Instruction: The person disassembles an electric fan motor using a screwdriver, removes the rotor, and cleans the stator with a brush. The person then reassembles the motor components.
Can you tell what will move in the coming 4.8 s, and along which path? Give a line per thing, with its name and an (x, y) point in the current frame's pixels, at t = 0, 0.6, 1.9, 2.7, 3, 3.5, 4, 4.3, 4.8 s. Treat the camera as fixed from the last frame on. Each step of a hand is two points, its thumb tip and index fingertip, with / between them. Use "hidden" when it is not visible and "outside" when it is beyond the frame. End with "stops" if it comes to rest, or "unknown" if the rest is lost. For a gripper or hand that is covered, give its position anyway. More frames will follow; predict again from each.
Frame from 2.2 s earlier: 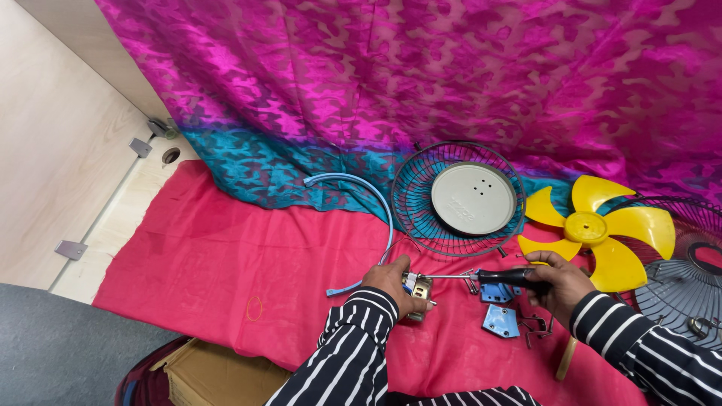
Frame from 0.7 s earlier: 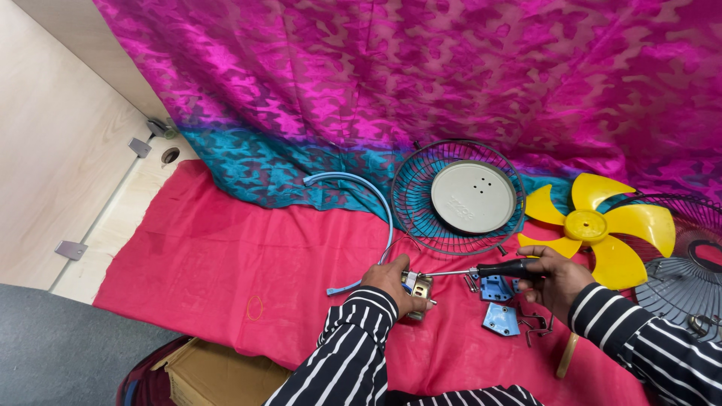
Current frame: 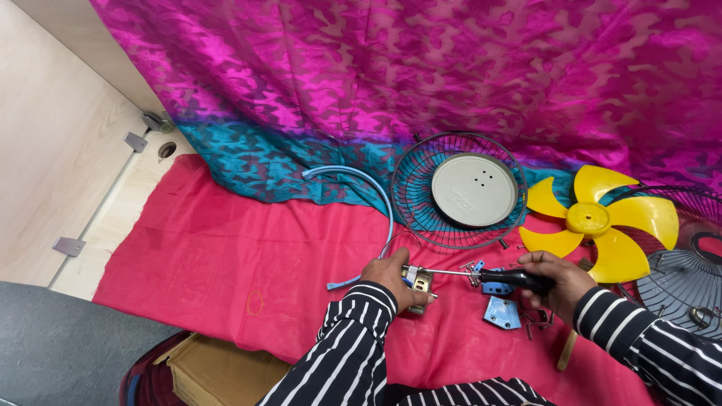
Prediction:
right hand: (531, 269)/(522, 260) (533, 259)/(523, 264) (533, 269)/(520, 259) (532, 265)/(518, 255) (530, 264)/(516, 259) (538, 263)/(528, 260) (527, 262)/(508, 266) (534, 268)/(517, 268) (529, 274)/(517, 269)

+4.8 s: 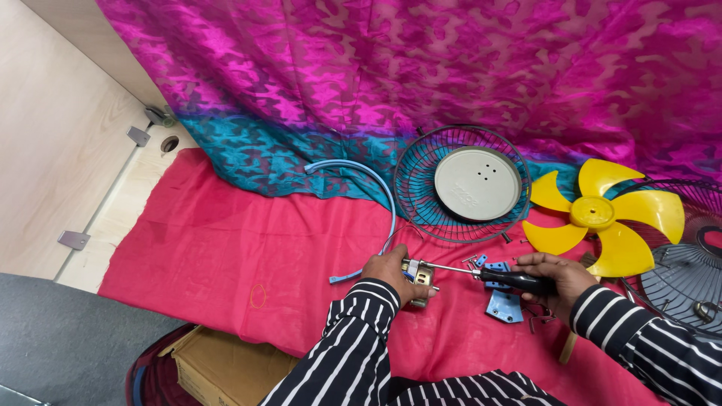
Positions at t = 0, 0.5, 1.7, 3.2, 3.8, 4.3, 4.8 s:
black-handled screwdriver: (492, 276) (510, 273) (510, 279) stops
shiny perforated motor end cover: (424, 281) (423, 276) (410, 286) stops
stator with copper windings: (412, 271) (411, 268) (406, 277) (405, 288) stops
left hand: (434, 296)/(406, 258) (433, 292)/(403, 249) (417, 297)/(405, 263) (407, 266)/(405, 263) (408, 264)/(405, 258) (406, 275)/(404, 261) (407, 269)/(403, 260)
right hand: (532, 267)/(520, 262) (555, 267)/(541, 268) (430, 269)/(432, 263) (426, 277)/(430, 274) stops

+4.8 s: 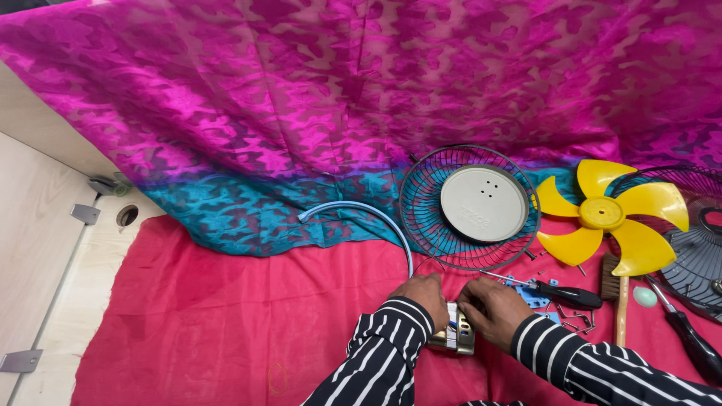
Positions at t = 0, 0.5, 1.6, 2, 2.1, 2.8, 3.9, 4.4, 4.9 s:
long motor screw: hidden hidden hidden (468, 301) (471, 294) (489, 284) (534, 279) stops
left hand: (441, 301)/(431, 291) (443, 293)/(436, 287) (434, 293)/(424, 284) (429, 288)/(425, 275) (433, 285)/(428, 274) (483, 273)/(480, 274) (520, 270)/(519, 273) stops
right hand: (463, 307)/(466, 301) (462, 307)/(467, 304) (475, 310)/(475, 305) (483, 309)/(487, 303) (484, 305)/(486, 299) (503, 293)/(494, 282) (552, 285)/(539, 280) stops

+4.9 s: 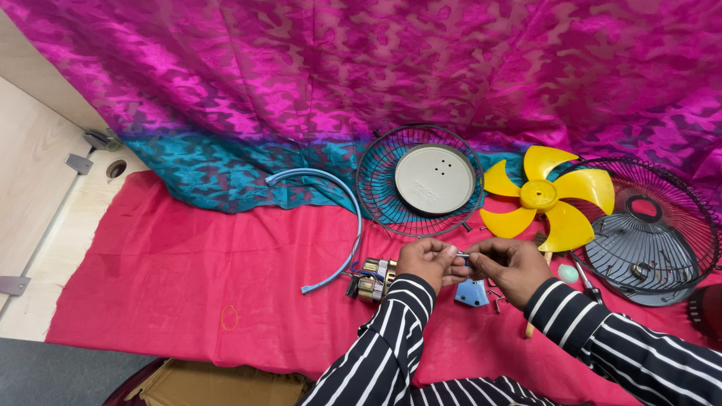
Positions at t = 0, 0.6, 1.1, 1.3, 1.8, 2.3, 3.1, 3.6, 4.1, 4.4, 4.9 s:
left hand: (452, 248)/(454, 250) (455, 248)/(457, 249) (458, 246)/(463, 253) (461, 244)/(466, 249) (457, 241)/(462, 245) (456, 242)/(458, 245) (459, 242)/(463, 244) (463, 243)/(466, 246) (464, 244)/(468, 246) (455, 241)/(454, 241) (401, 269)/(377, 244)
right hand: (475, 258)/(469, 256) (474, 253)/(469, 271) (480, 262)/(478, 261) (479, 261)/(473, 266) (474, 246)/(469, 253) (474, 243)/(465, 253) (481, 241)/(469, 260) (480, 237)/(471, 261) (480, 241)/(475, 261) (486, 252)/(484, 268) (475, 268)/(468, 264)

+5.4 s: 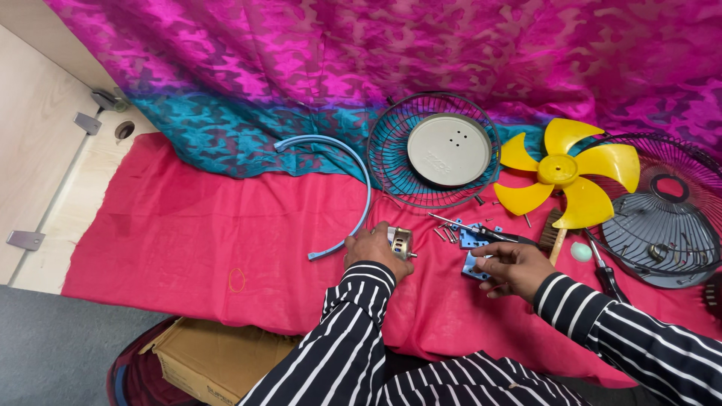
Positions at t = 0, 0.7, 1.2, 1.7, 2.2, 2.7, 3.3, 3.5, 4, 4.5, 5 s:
shiny perforated motor end cover: (402, 244) (475, 245) (471, 234) (439, 249) hidden hidden hidden hidden hidden (423, 240) (423, 240)
stator with copper windings: (390, 236) (460, 241) (406, 242) (391, 240) (408, 241) (421, 234) (444, 233) (448, 234) (447, 230) (501, 224) (469, 249)
brass-coloured motor end cover: hidden (442, 240) (388, 243) (367, 250) (384, 244) (398, 233) (407, 227) (408, 228) (404, 225) (359, 222) (360, 228)
rotor with steel shaft: hidden hidden (428, 251) (434, 247) (440, 243) (447, 239) (396, 215) (395, 216) (425, 225) (399, 216) (396, 225)
left hand: (410, 269)/(384, 225) (461, 261)/(415, 195) (406, 239)/(396, 221) (367, 222)/(383, 232) (394, 217)/(406, 229) (407, 221)/(404, 207) (420, 206)/(386, 187) (414, 207)/(390, 200) (403, 196)/(388, 198) (352, 196)/(368, 219) (351, 203)/(370, 229)
right hand: (484, 261)/(475, 255) (473, 239)/(462, 227) (473, 237)/(475, 211) (428, 272)/(442, 223) (398, 262)/(413, 208) (425, 242)/(437, 216) (447, 235)/(450, 216) (453, 236)/(455, 220) (453, 231)/(452, 217) (509, 222)/(505, 210) (478, 243)/(472, 235)

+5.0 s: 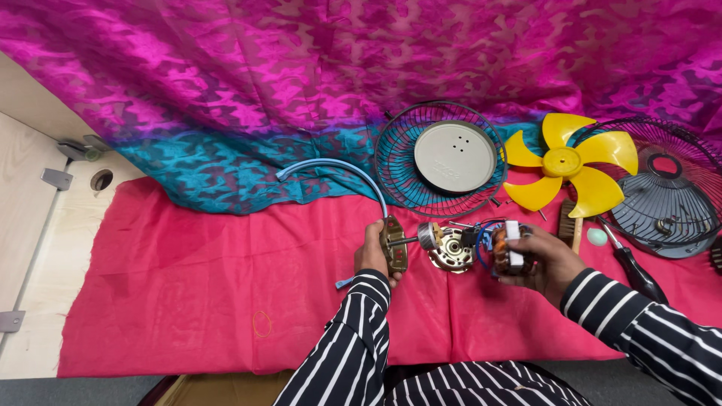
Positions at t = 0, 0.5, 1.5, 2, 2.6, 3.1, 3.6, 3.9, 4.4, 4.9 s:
stator with copper windings: (511, 248) (520, 278) (456, 267) (413, 259) stops
brass-coloured motor end cover: (394, 245) (391, 247) (383, 239) (384, 244) (433, 236) (459, 242) (503, 213) (397, 208) (467, 259) (453, 282)
rotor with steel shaft: (426, 236) (422, 233) (414, 222) (412, 224) (474, 235) (503, 233) (523, 232) (553, 242) (541, 251) (540, 257)
left hand: (376, 220)/(398, 244) (371, 222)/(398, 241) (368, 217)/(395, 231) (362, 224)/(397, 239) (426, 210)/(432, 220) (447, 208)/(466, 231) (522, 210)/(486, 193) (415, 182)/(399, 191) (489, 285)/(450, 236) (465, 310)/(435, 258)
right hand: (515, 240)/(502, 233) (514, 303)/(509, 251) (448, 294)/(451, 247) (459, 275)/(447, 239) (477, 238)/(466, 228) (506, 251)/(498, 222) (527, 236)/(518, 239) (548, 241)/(545, 246) (538, 249)/(525, 247) (537, 251)/(526, 249)

